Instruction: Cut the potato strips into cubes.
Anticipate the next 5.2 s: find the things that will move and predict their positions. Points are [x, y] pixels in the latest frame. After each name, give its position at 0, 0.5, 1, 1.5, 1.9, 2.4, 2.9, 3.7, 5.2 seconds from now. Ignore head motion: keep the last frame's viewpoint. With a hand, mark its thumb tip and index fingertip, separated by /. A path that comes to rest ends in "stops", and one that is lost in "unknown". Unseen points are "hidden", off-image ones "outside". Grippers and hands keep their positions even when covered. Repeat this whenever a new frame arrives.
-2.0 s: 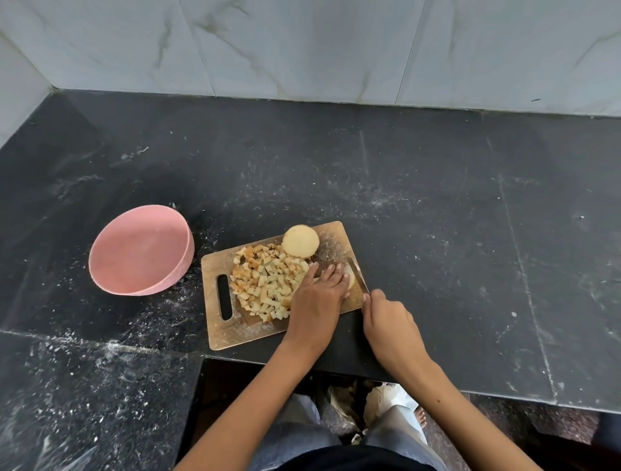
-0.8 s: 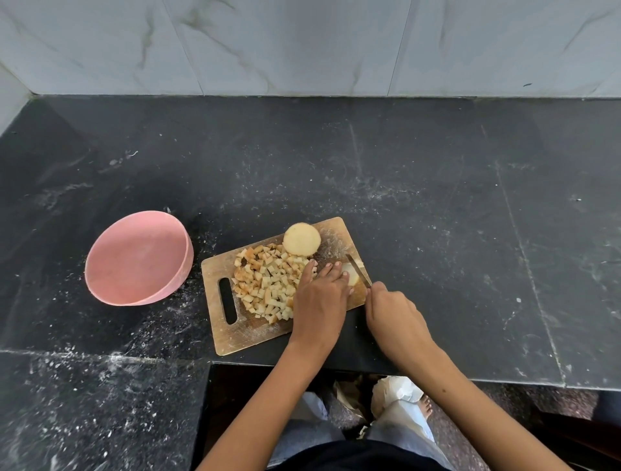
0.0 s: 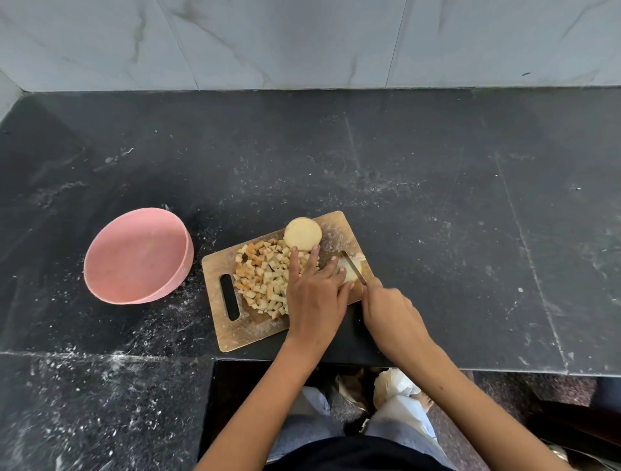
yellow-handled knife: [364, 282] [383, 312] [364, 294] [375, 302] [354, 287] [365, 303] [362, 293] [374, 315] [352, 296]
left hand: [346, 280]/[340, 272] [347, 280]/[340, 275] [342, 283]/[340, 281] [340, 286]/[341, 283] [337, 286]/[338, 287] [339, 281]/[339, 288] [335, 285]/[337, 289] [333, 282]/[332, 293] [330, 285]/[328, 288]
right hand: [369, 287]/[370, 297] [383, 319]/[393, 337] [377, 307]/[370, 301] [374, 306]/[383, 321] [364, 298]/[362, 302] [375, 317]/[370, 319] [359, 293]/[367, 307] [373, 321]/[385, 340] [350, 299]/[356, 308]

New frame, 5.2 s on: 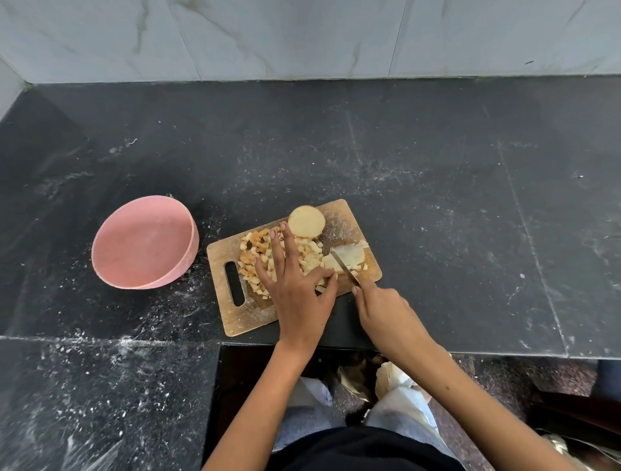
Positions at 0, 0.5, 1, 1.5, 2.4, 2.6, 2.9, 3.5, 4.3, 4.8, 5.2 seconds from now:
yellow-handled knife: [355, 282] [358, 287] [359, 291] [347, 283] [356, 292] [360, 280] [376, 249] [353, 231] [356, 234] [369, 227] [355, 232]
bunch of pale potato strips: [345, 257] [344, 257] [346, 257] [344, 256] [345, 257] [347, 257] [346, 258] [331, 252] [336, 253] [340, 253] [336, 256]
left hand: [334, 271]/[332, 274] [333, 270]/[331, 279] [333, 271]/[331, 278] [329, 272]/[327, 280] [329, 271]/[326, 280] [326, 268]/[324, 273] [323, 260]/[318, 257] [307, 300]/[292, 276] [305, 287]/[298, 270] [280, 290]/[275, 275] [300, 308]/[287, 297]
right hand: [354, 284]/[360, 293] [361, 292]/[367, 299] [358, 294]/[368, 309] [355, 294]/[353, 297] [354, 295]/[363, 307] [355, 286]/[363, 291] [364, 276]/[380, 270] [338, 260]/[339, 236] [355, 258]/[354, 247] [366, 255]/[370, 246] [355, 259]/[353, 247]

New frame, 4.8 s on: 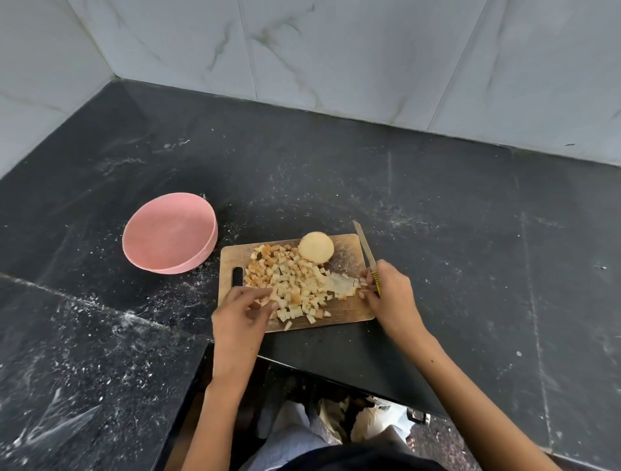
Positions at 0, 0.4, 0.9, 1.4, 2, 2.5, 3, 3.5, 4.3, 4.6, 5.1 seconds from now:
yellow-handled knife: [373, 267] [359, 268] [385, 265] [373, 274] [366, 265] [347, 255] [356, 254] [358, 251] [367, 246] [371, 241] [402, 237]
stack of round potato slices: [316, 248] [316, 248] [316, 248] [316, 248] [316, 248] [316, 248] [316, 248] [316, 248] [311, 233] [320, 245] [359, 261]
left hand: [276, 305]/[274, 290] [290, 327]/[280, 313] [277, 310]/[280, 298] [271, 304]/[273, 300] [256, 297]/[258, 294] [254, 298]/[256, 291] [275, 293]/[278, 286] [312, 267]/[308, 255] [307, 236]/[304, 237] [310, 236]/[307, 237] [338, 285]/[333, 270]
right hand: [365, 292]/[370, 285] [354, 294]/[353, 282] [370, 292]/[378, 283] [359, 302]/[366, 290] [356, 277]/[359, 278] [347, 273]/[338, 271] [356, 273]/[346, 272] [357, 269]/[349, 268] [343, 258]/[356, 259] [338, 252]/[358, 254] [372, 253]/[389, 247]

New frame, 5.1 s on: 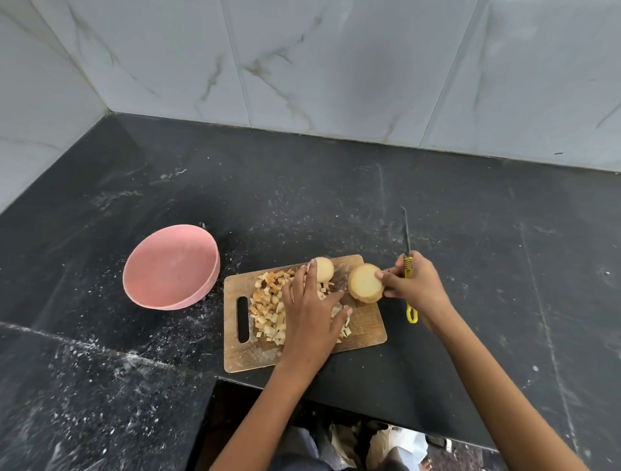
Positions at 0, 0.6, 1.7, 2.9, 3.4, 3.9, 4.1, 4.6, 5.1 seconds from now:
yellow-handled knife: [408, 256] [381, 254] [397, 299] [376, 295] [386, 312] [392, 320] [395, 305] [369, 293] [389, 325]
stack of round potato slices: [366, 284] [353, 289] [355, 288] [351, 285] stops
left hand: [346, 309]/[339, 294] [332, 290]/[331, 275] [365, 311]/[357, 290] [356, 303]/[352, 293] [355, 305]/[351, 294] stops
right hand: [378, 274]/[395, 267] [359, 289]/[373, 274] [394, 302]/[386, 312] [378, 297]/[383, 311] [381, 316]/[389, 328] [389, 322]/[395, 340] [391, 307]/[397, 328] [374, 299]/[375, 305] [392, 337]/[394, 344]

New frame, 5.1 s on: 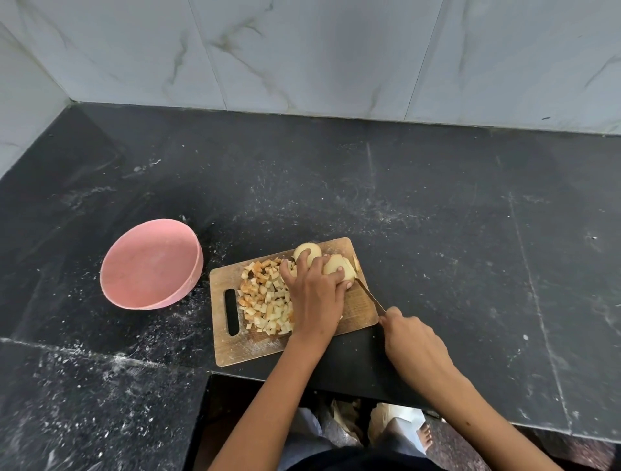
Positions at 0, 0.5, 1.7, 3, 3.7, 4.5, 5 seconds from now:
yellow-handled knife: [380, 307] [375, 282] [364, 284] [357, 282] [377, 319] [349, 286] [375, 310]
left hand: [343, 288]/[341, 282] [340, 288]/[339, 285] [338, 288]/[338, 287] [336, 289]/[337, 289] [335, 289]/[336, 288] [330, 288]/[334, 289] [336, 289]/[335, 286]
right hand: [384, 318]/[386, 325] [372, 284]/[380, 304] [363, 283]/[369, 298] [357, 283]/[360, 294] [377, 325]/[384, 338] [364, 300]/[360, 292] [372, 314]/[381, 333]

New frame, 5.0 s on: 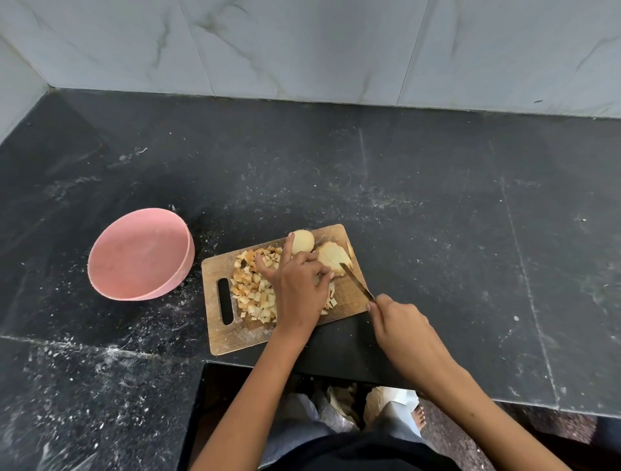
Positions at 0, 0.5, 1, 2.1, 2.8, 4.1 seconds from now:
yellow-handled knife: [369, 295] [343, 274] [368, 308] [355, 296] [341, 282] [378, 306]
left hand: [330, 276]/[329, 273] [329, 273]/[329, 270] [328, 276]/[328, 273] [324, 273]/[325, 274] [325, 273]/[325, 275] [316, 269]/[311, 267]
right hand: [366, 299]/[375, 317] [343, 275]/[347, 283] [368, 312]/[374, 324] [362, 306]/[361, 302] [344, 283]/[346, 292] [365, 313]/[382, 327]

